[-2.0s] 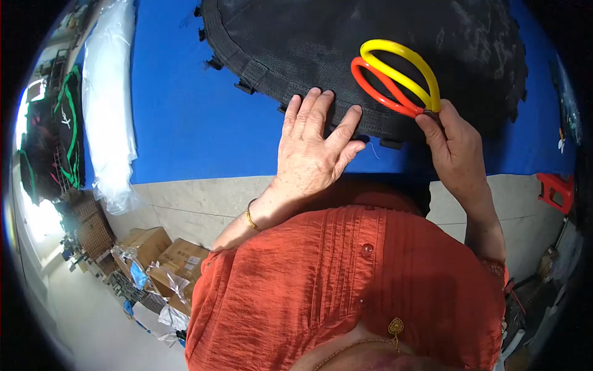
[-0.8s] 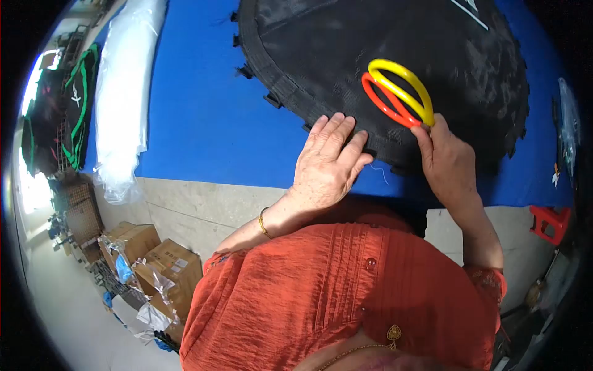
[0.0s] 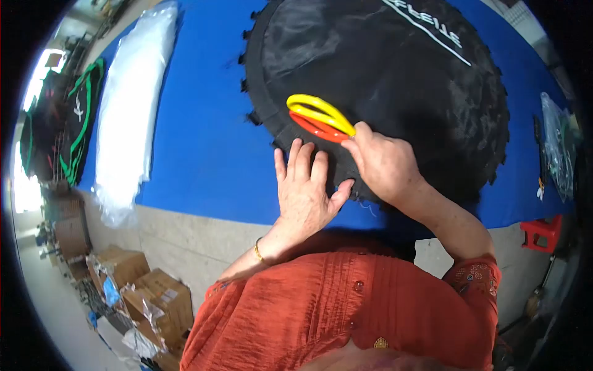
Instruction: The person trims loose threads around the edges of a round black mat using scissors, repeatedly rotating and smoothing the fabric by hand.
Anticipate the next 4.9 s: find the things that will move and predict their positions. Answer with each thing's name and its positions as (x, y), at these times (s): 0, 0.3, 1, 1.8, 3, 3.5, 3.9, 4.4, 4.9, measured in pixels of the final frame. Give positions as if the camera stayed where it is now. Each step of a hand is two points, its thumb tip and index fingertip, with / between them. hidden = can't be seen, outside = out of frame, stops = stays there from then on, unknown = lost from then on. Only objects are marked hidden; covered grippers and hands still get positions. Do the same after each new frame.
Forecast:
scissors with red and yellow handles: (341, 130) (357, 127) (373, 127) (425, 136) (430, 181) (420, 179) (418, 169) (433, 164) (450, 184)
left hand: (346, 184)/(323, 153) (347, 183)/(330, 148) (345, 182)/(336, 149) (353, 185)/(335, 150) (378, 205)/(379, 176) (378, 206)/(374, 176) stops
right hand: (345, 149)/(360, 147) (357, 146)/(372, 145) (372, 146)/(387, 147) (420, 151)/(431, 150) (426, 194)/(435, 193) (419, 192)/(429, 192) (414, 185)/(424, 186) (430, 177)/(440, 179) (449, 195)/(456, 195)

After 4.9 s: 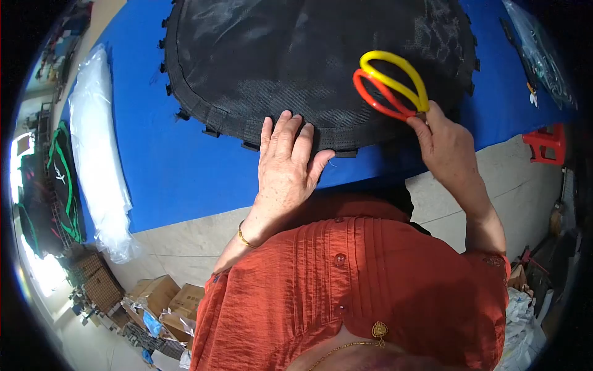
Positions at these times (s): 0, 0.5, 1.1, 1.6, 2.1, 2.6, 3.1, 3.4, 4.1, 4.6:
scissors with red and yellow handles: (411, 104) (433, 103) (393, 106) (395, 105) (419, 92) (399, 86) (391, 86) (392, 86) (390, 90) (362, 112)
left hand: (332, 155)/(309, 125) (332, 155)/(310, 126) (327, 154)/(311, 125) (328, 157)/(315, 126) (324, 156)/(314, 126) (318, 161)/(315, 126) stops
right hand: (413, 117)/(425, 115) (433, 116)/(443, 112) (397, 125)/(410, 117) (401, 122)/(413, 113) (424, 108)/(437, 106) (397, 97)/(411, 94) (389, 96)/(401, 90) (389, 97)/(402, 92) (386, 103)/(401, 98) (365, 125)/(382, 119)

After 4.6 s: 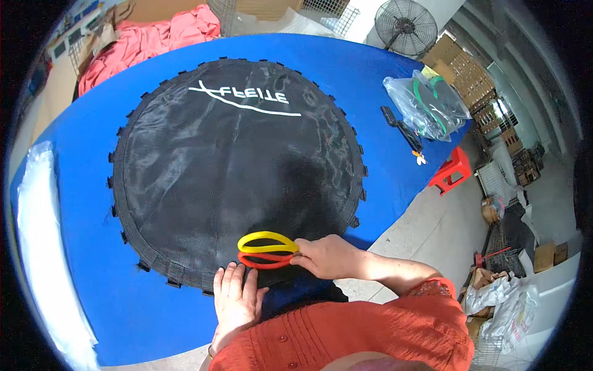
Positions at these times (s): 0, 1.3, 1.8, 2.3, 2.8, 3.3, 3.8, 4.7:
scissors with red and yellow handles: (288, 252) (279, 252) (296, 245) (332, 221) (313, 241) (286, 251) (304, 244) (322, 229)
round black mat: (236, 165) (236, 165) (236, 165) (236, 165) (236, 165) (236, 165) (236, 173) (223, 200)
right hand: (293, 261)/(303, 252) (282, 263)/(292, 255) (299, 254)/(308, 245) (333, 231)/(340, 224) (316, 249)/(323, 241) (290, 262)/(300, 253) (304, 258)/(314, 246) (316, 241)/(323, 223)

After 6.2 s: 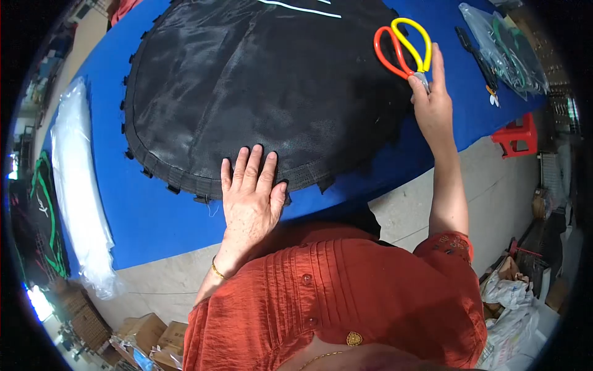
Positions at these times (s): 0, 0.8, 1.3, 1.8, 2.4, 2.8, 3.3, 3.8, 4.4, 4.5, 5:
scissors with red and yellow handles: (415, 70) (394, 69) (391, 61) (390, 68) (380, 63) (390, 63) (450, 76) (454, 60) (456, 54) (457, 54) (450, 59)
right hand: (413, 78)/(433, 50) (393, 77)/(406, 43) (391, 74)/(401, 40) (391, 79)/(402, 43) (384, 74)/(394, 35) (394, 71)/(413, 38) (445, 76)/(461, 69) (456, 65)/(460, 60) (458, 61)/(461, 56) (457, 61)/(460, 55) (284, 124)/(272, 89)

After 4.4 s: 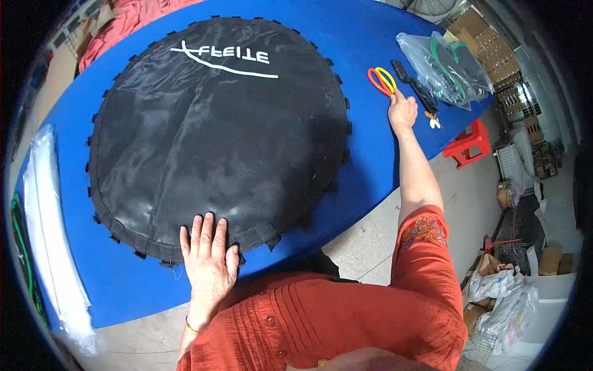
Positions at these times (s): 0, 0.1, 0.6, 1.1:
scissors with red and yellow handles: (390, 91) (391, 91) (378, 103) (378, 103)
right hand: (393, 96)/(396, 90) (392, 96)/(395, 90) (230, 192)/(215, 162) (295, 114)/(290, 91)

